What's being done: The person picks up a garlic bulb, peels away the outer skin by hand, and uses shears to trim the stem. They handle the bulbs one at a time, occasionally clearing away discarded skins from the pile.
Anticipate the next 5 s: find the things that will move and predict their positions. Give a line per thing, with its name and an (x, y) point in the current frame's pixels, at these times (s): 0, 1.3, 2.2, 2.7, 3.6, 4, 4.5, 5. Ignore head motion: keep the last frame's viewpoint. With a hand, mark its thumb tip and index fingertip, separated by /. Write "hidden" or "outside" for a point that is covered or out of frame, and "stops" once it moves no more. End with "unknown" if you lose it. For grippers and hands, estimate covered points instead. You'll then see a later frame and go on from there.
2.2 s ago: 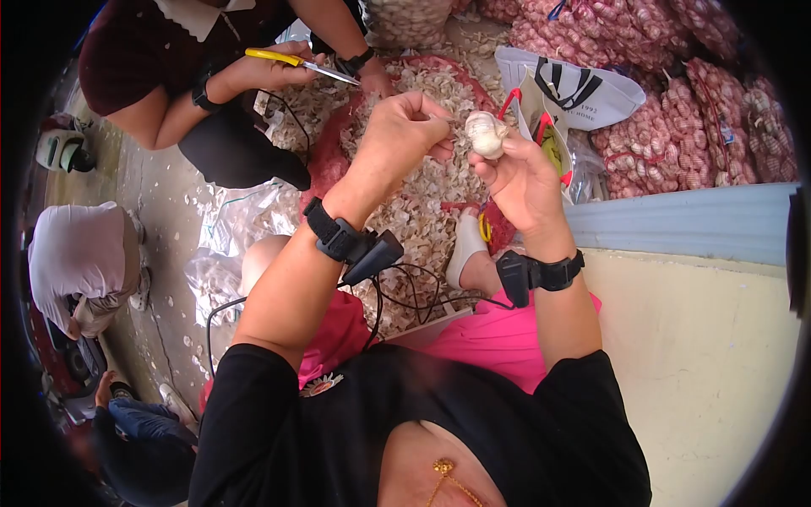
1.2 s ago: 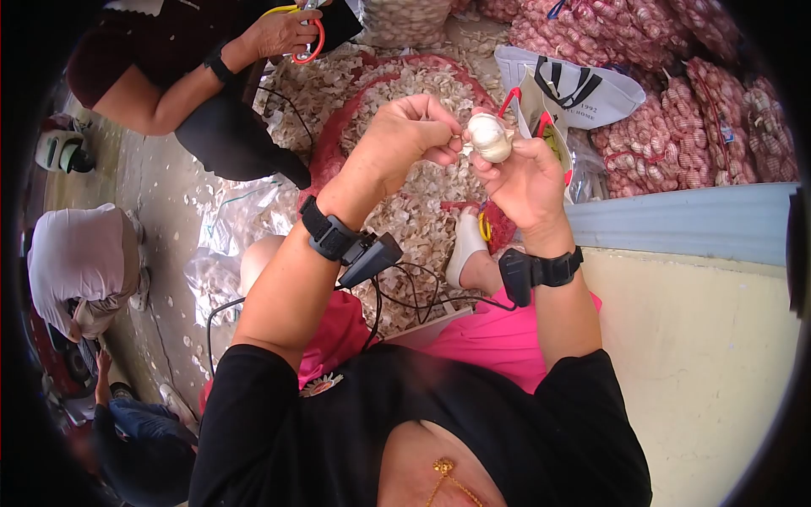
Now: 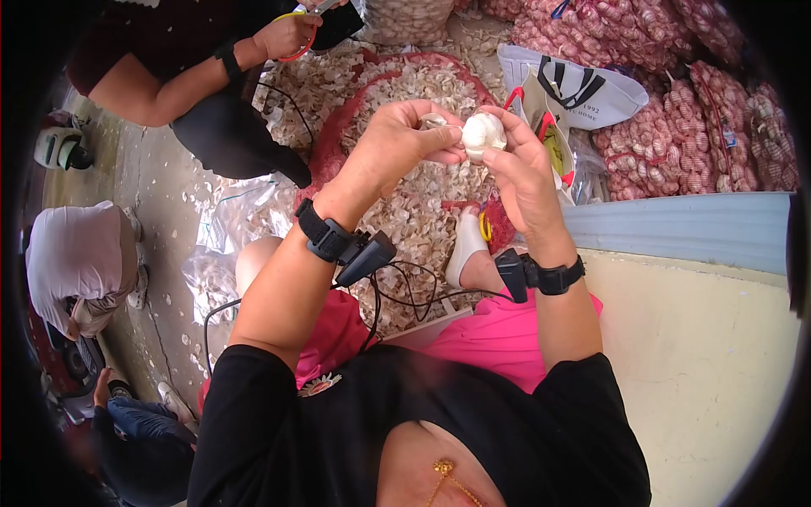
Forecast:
white garlic bulb: (483, 136) (474, 128) (468, 137) (479, 165) (504, 157) (507, 148) (498, 161) (493, 158)
left hand: (461, 126)/(462, 125) (495, 121)/(469, 140) (456, 100)/(445, 120) (479, 124)/(465, 137) (492, 131)/(485, 123) (497, 151)/(488, 147) (495, 163)/(470, 152) (483, 149)/(482, 139)
right hand: (487, 149)/(486, 111) (490, 141)/(487, 109) (484, 145)/(464, 123) (488, 139)/(465, 141) (547, 126)/(495, 139) (546, 125)/(501, 132) (526, 128)/(485, 147) (509, 128)/(484, 145)

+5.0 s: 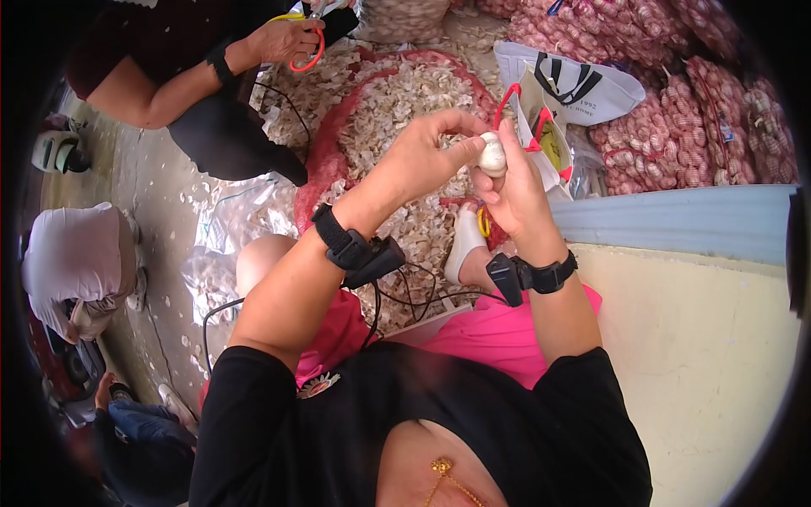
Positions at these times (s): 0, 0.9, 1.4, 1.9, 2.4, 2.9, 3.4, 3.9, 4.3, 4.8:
white garlic bulb: (492, 153) (341, 200) (301, 216) hidden hidden hidden hidden hidden hidden hidden
white garlic bulb: hidden hidden hidden hidden hidden hidden (476, 81) (449, 120) (392, 90) (414, 110)
clump of papery garlic skins: hidden hidden hidden hidden hidden hidden (496, 59) (492, 98) hidden hidden
left hand: (481, 144)/(480, 134) (475, 148)/(471, 124) (459, 144)/(455, 121) (487, 172)/(491, 146) (502, 193)/(504, 171) (505, 203)/(509, 182) (460, 79)/(442, 82) (447, 82)/(477, 99) (389, 52)/(401, 64) (420, 80)/(429, 101)
right hand: (506, 123)/(482, 140) (437, 155)/(435, 138) (296, 196)/(298, 196) (453, 130)/(456, 132) (469, 164)/(483, 146) (438, 191)/(442, 171) (486, 59)/(454, 54) (485, 85)/(471, 66) (440, 215)/(442, 211) (481, 224)/(488, 228)

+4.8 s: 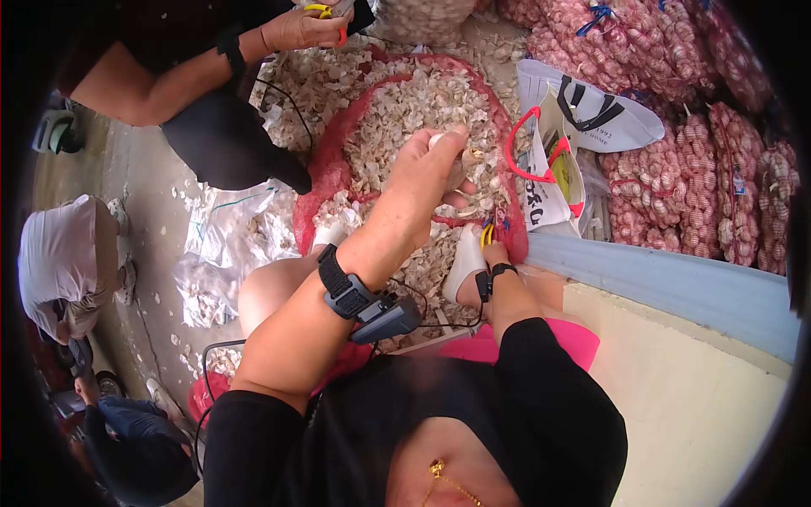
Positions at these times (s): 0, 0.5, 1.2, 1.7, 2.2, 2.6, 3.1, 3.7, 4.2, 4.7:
white garlic bulb: (447, 157) (451, 148) (455, 139) (477, 156) (473, 153) (487, 185) (506, 199) (522, 200) (530, 191) (529, 191)
yellow and orange handled shears: (488, 233) (453, 191) (498, 233) (504, 236) (521, 234) (567, 211) (582, 217) (572, 216) (586, 215) (581, 209)
left hand: (461, 125)/(464, 145) (454, 114)/(470, 111) (434, 93)/(456, 124) (458, 108)/(473, 137) (469, 108)/(479, 140) (480, 131)/(498, 167) (521, 187)/(487, 194) (513, 166)/(498, 182) (522, 165)/(505, 182) (534, 181)/(519, 163)
right hand: (483, 243)/(489, 247) (446, 169)/(441, 170) (454, 242)/(495, 186) (470, 223)/(484, 206) (484, 213)/(480, 219) (515, 197)/(539, 168) (537, 199)/(553, 170) (533, 209)/(537, 175) (558, 196)/(548, 171) (552, 195)/(548, 160)

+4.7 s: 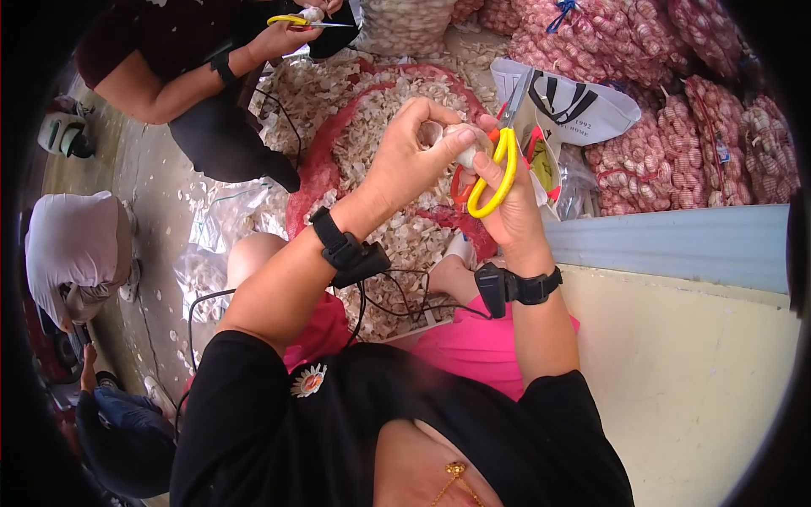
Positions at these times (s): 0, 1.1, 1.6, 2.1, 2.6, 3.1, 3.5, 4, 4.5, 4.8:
white garlic bulb: (466, 146) (463, 160) (471, 158) (477, 153) (466, 156) (475, 146) (447, 149) (445, 156) (441, 169) (448, 174)
yellow and orange handled shears: (502, 142) (499, 143) (504, 142) (507, 140) (499, 146) (513, 143) (497, 148) (510, 149) (476, 160) (480, 160)
left hand: (466, 133)/(455, 124) (443, 130)/(435, 129) (453, 151)/(454, 142) (462, 156)/(456, 143) (451, 151)/(447, 143) (464, 153)/(452, 133) (456, 143)/(453, 132) (460, 158)/(452, 141) (441, 125)/(448, 153) (448, 136)/(451, 165)
right hand: (484, 144)/(485, 120) (481, 161)/(472, 128) (488, 158)/(479, 128) (490, 153)/(485, 126) (478, 155)/(478, 133) (497, 146)/(495, 131) (474, 152)/(499, 128) (478, 160)/(495, 134) (452, 167)/(469, 137) (459, 166)/(473, 138)

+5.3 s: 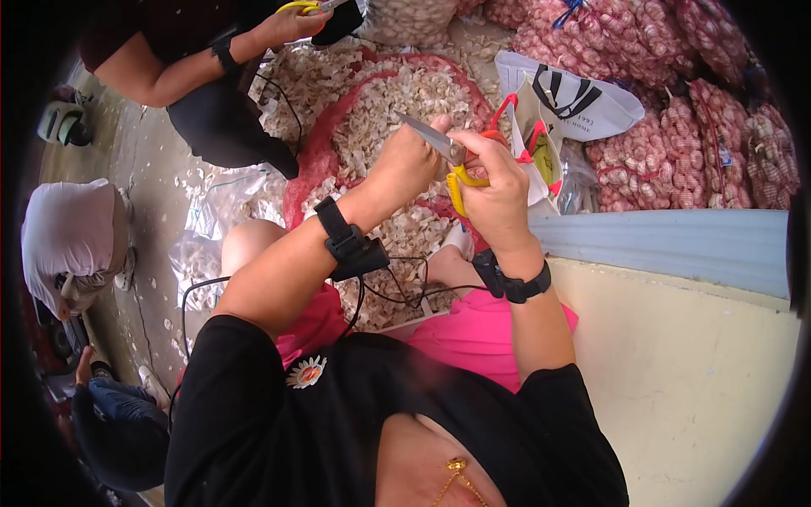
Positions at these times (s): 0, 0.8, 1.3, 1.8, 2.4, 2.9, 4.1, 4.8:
white garlic bulb: (444, 162) (443, 148) (443, 143) (415, 106) (450, 128) (457, 129) (421, 111) (399, 89)
yellow and orange handled shears: (459, 166) (512, 140) (509, 140) (476, 150) (502, 146) (499, 148) (474, 156) (455, 164)
left hand: (450, 125)/(442, 148) (439, 105)/(456, 128) (438, 100)/(461, 123) (400, 72)/(435, 88) (443, 134)/(456, 101) (455, 117)/(469, 114) (400, 85)/(437, 103) (377, 70)/(405, 74)
right hand: (455, 169)/(456, 137) (493, 144)/(508, 124) (484, 135)/(496, 127) (448, 162)/(464, 144) (470, 146)/(496, 124) (467, 149)/(487, 128) (446, 161)/(479, 130) (433, 175)/(457, 144)

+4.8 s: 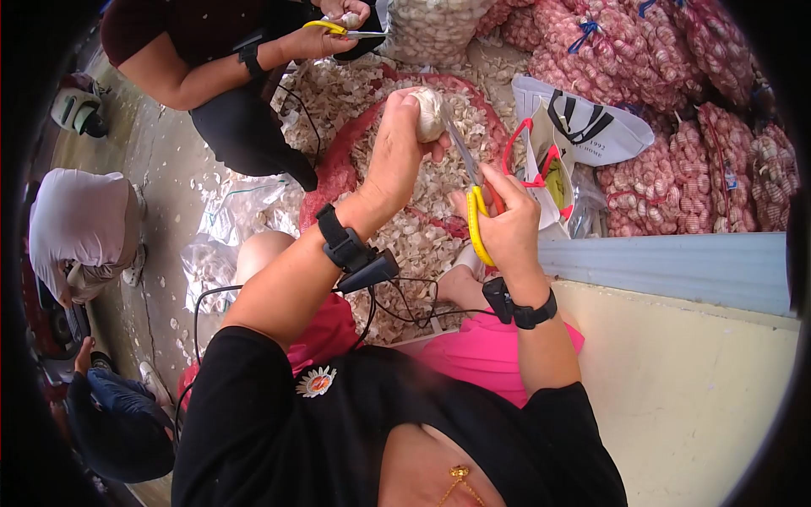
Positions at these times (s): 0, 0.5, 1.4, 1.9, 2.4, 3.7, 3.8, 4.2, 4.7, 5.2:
white garlic bulb: (427, 114) (429, 113) (428, 104) (429, 114) (441, 120) (478, 177) (473, 175) (462, 178) (458, 193) (464, 180)
yellow and orange handled shears: (475, 188) (479, 187) (479, 186) (486, 173) (482, 180) (537, 166) (532, 164) (509, 175) (481, 188) (532, 172)
left hand: (407, 94)/(433, 99) (418, 102)/(432, 96) (416, 94)/(429, 88) (411, 90)/(436, 115) (421, 93)/(452, 116) (475, 138)/(490, 168) (466, 130)/(487, 167) (457, 126)/(473, 166) (469, 154)/(450, 177) (464, 130)/(473, 178)
right hand: (455, 198)/(478, 168) (463, 196)/(484, 167) (460, 196)/(481, 171) (479, 183)/(496, 157) (463, 188)/(484, 161) (517, 167)/(534, 151) (519, 167)/(533, 154) (482, 180)/(499, 152) (474, 195)/(484, 167) (507, 181)/(519, 161)

